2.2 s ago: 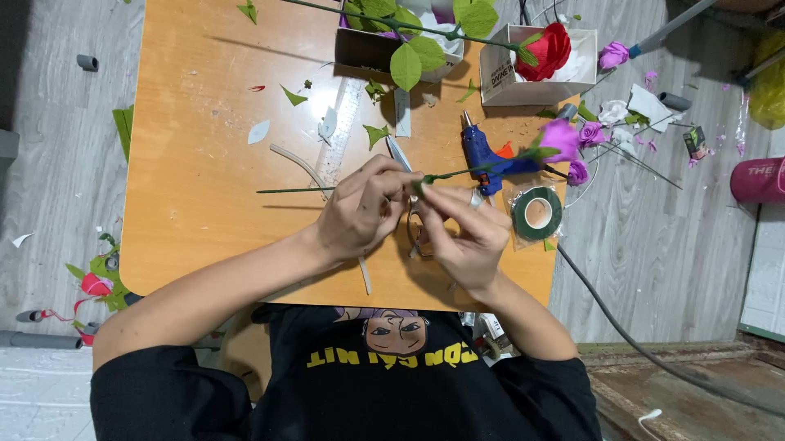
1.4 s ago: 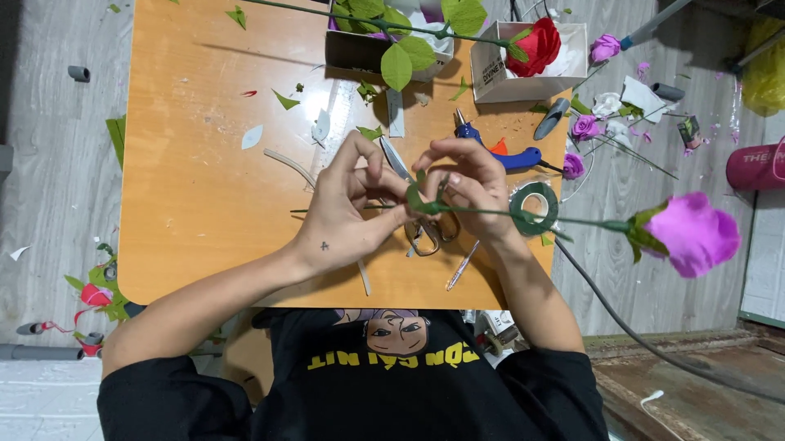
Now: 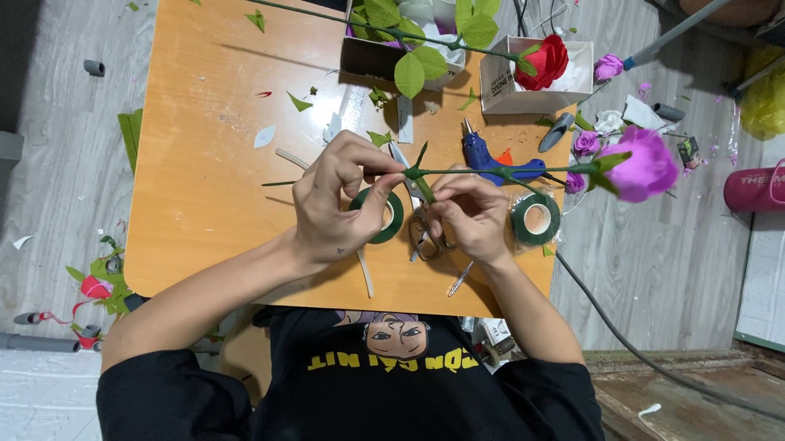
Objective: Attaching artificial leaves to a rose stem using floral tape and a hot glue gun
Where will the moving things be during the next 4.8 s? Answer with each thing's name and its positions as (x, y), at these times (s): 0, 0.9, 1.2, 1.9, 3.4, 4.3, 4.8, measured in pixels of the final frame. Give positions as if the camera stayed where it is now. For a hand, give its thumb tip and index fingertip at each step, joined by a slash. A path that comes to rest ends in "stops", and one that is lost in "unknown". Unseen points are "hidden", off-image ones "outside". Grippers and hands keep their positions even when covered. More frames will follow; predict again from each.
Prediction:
purple artificial rose with green stem: (505, 172) (507, 201) (512, 194) (500, 191) (495, 166) (485, 146) (491, 157)
left hand: (401, 166)/(360, 198) (417, 183)/(402, 201) (429, 194)/(436, 184) (423, 186)/(432, 181) (418, 186)/(429, 172) (413, 179)/(422, 163) (416, 187)/(422, 166)
right hand: (432, 202)/(436, 202) (425, 196)/(435, 187) (427, 196)/(435, 188) (423, 191)/(429, 190) (419, 190)/(424, 188) (426, 198)/(422, 189) (458, 185)/(458, 152)

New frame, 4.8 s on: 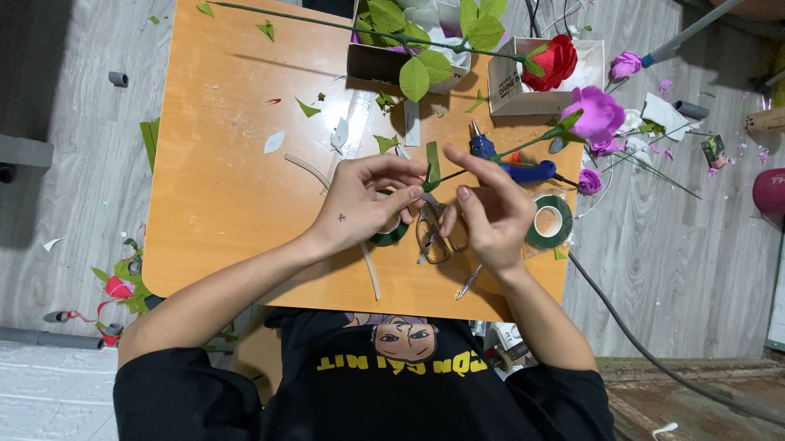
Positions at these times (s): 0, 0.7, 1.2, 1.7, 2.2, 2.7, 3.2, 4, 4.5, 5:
purple artificial rose with green stem: (495, 159) (511, 185) (506, 177) (503, 172) (489, 159) (508, 173) (515, 172) (556, 165) (530, 142) (471, 124)
left hand: (420, 190)/(426, 169) (427, 203)/(400, 180) (425, 193)/(385, 181) (417, 186)/(385, 208) (414, 187)/(399, 211) (421, 196)/(398, 230) (417, 204)/(410, 230) (453, 213)/(484, 176) (463, 190)/(473, 157) (437, 190)/(454, 175)
right hand: (461, 187)/(460, 155) (435, 192)/(443, 192) (425, 195)/(430, 200) (418, 198)/(425, 193) (418, 200)/(424, 190) (418, 208)/(425, 199) (427, 207)/(433, 198) (458, 198)/(467, 193) (446, 192)/(457, 193) (436, 198)/(438, 188)

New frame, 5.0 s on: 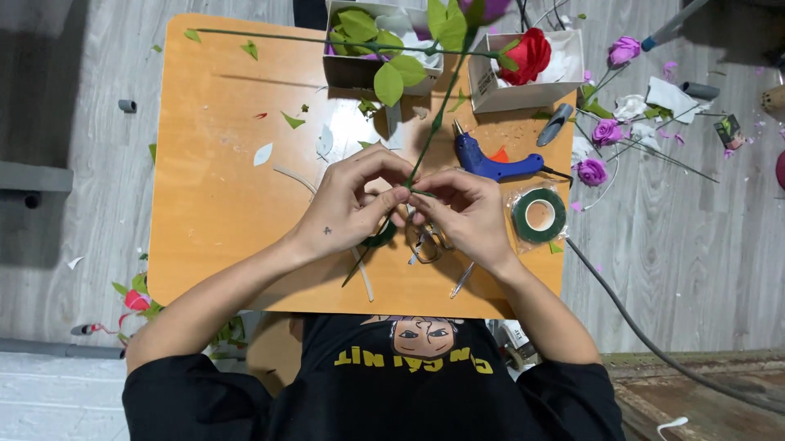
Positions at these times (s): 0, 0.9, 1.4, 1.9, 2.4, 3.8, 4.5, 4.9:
purple artificial rose with green stem: (437, 123) (414, 116) (415, 118) (418, 119) (393, 113) (475, 124) (462, 111) (462, 113)
left hand: (408, 188)/(423, 174) (400, 189)/(404, 175) (403, 187)/(402, 173) (407, 193)/(403, 171) (400, 195)/(391, 171) (414, 213)/(408, 192) (410, 204)/(415, 186) (406, 206)/(413, 195)
right hand: (411, 197)/(412, 187) (402, 201)/(400, 189) (403, 203)/(401, 194) (415, 204)/(414, 193) (469, 180)/(402, 186) (423, 192)/(419, 182) (422, 184)/(421, 181) (422, 183)/(420, 181)

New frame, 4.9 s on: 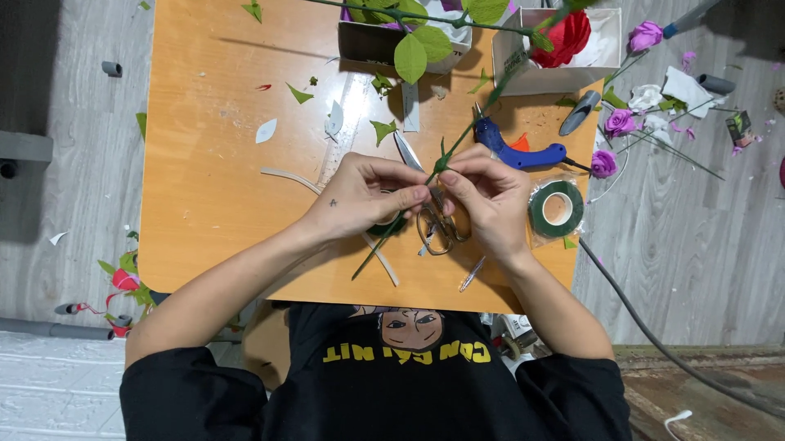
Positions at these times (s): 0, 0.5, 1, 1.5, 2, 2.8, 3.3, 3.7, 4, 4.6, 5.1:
purple artificial rose with green stem: (495, 94) (510, 97) (522, 111) (528, 123) (550, 111) (546, 114) (564, 127) (595, 96) (570, 80) (580, 99) (578, 106)
left hand: (426, 194)/(434, 183) (432, 190)/(433, 179) (426, 184)/(435, 182) (420, 190)/(432, 191) (434, 195)/(442, 185) (432, 197)/(442, 190) (438, 202)/(446, 205) (440, 201)/(448, 184) (439, 213)/(452, 203) (442, 211)/(451, 207) (433, 195)/(447, 186)
right hand: (444, 170)/(443, 168) (444, 181)/(445, 174) (447, 189)/(444, 181) (441, 187)/(441, 177) (454, 171)/(449, 168) (454, 186)/(441, 172) (446, 189)/(446, 191) (487, 156)/(477, 166) (481, 158)/(464, 146) (476, 169)/(475, 166) (512, 150)/(494, 142)

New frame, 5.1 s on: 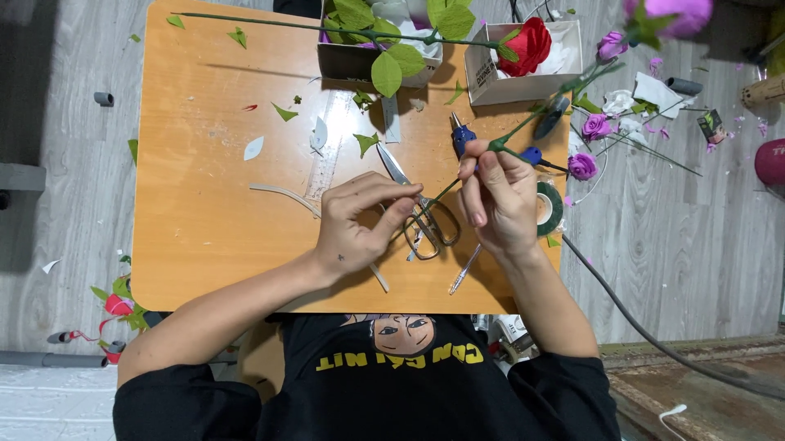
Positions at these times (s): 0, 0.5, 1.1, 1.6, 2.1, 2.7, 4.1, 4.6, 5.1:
purple artificial rose with green stem: (541, 110) (549, 110) (537, 88) (450, 109) (364, 178) (356, 183) (354, 173) (365, 142) (317, 144)
left hand: (412, 198)/(424, 189) (383, 183)/(420, 184) (435, 226)/(438, 218) (402, 189)/(404, 174) (415, 203)/(413, 192) (411, 214)/(405, 206) (411, 212)/(404, 198) (411, 198)/(408, 177) (400, 184)/(388, 167)
right hand: (485, 154)/(467, 147) (457, 181)/(466, 187) (457, 176)/(464, 192) (436, 196)/(433, 191) (412, 206)/(420, 201) (404, 211)/(399, 215) (406, 207)/(398, 216) (409, 198)/(412, 194) (414, 185)/(410, 187)

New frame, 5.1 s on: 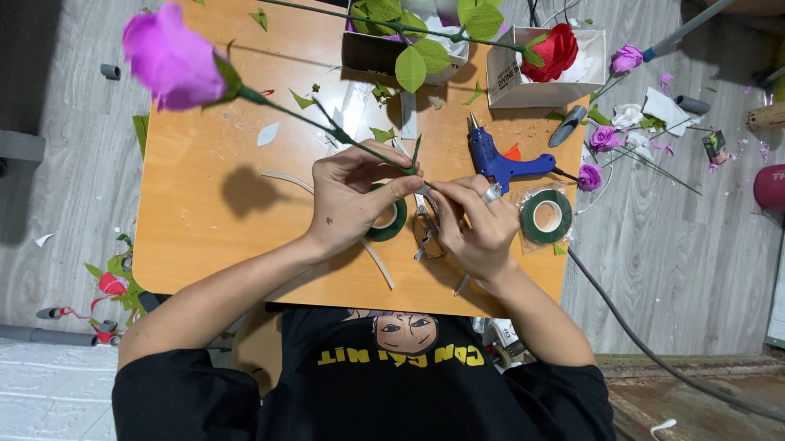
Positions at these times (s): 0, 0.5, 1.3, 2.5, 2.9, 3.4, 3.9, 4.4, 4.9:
purple artificial rose with green stem: (341, 135) (353, 119) (379, 93) (386, 89) (383, 86) (390, 84) (381, 93) (386, 85) (392, 86)
left hand: (422, 182)/(412, 164) (418, 180)/(385, 144) (425, 191)/(397, 143) (418, 180)/(397, 143) (415, 179)/(394, 148) (424, 185)/(410, 139) (421, 182)/(409, 151) (423, 180)/(415, 155) (423, 181)/(409, 149)
right hand: (435, 184)/(431, 185) (431, 186)/(429, 188) (423, 199)/(421, 196) (428, 199)/(423, 198) (427, 197)/(424, 197) (427, 198)/(427, 192) (430, 197)/(428, 193) (430, 197)/(426, 197) (426, 200)/(423, 201)

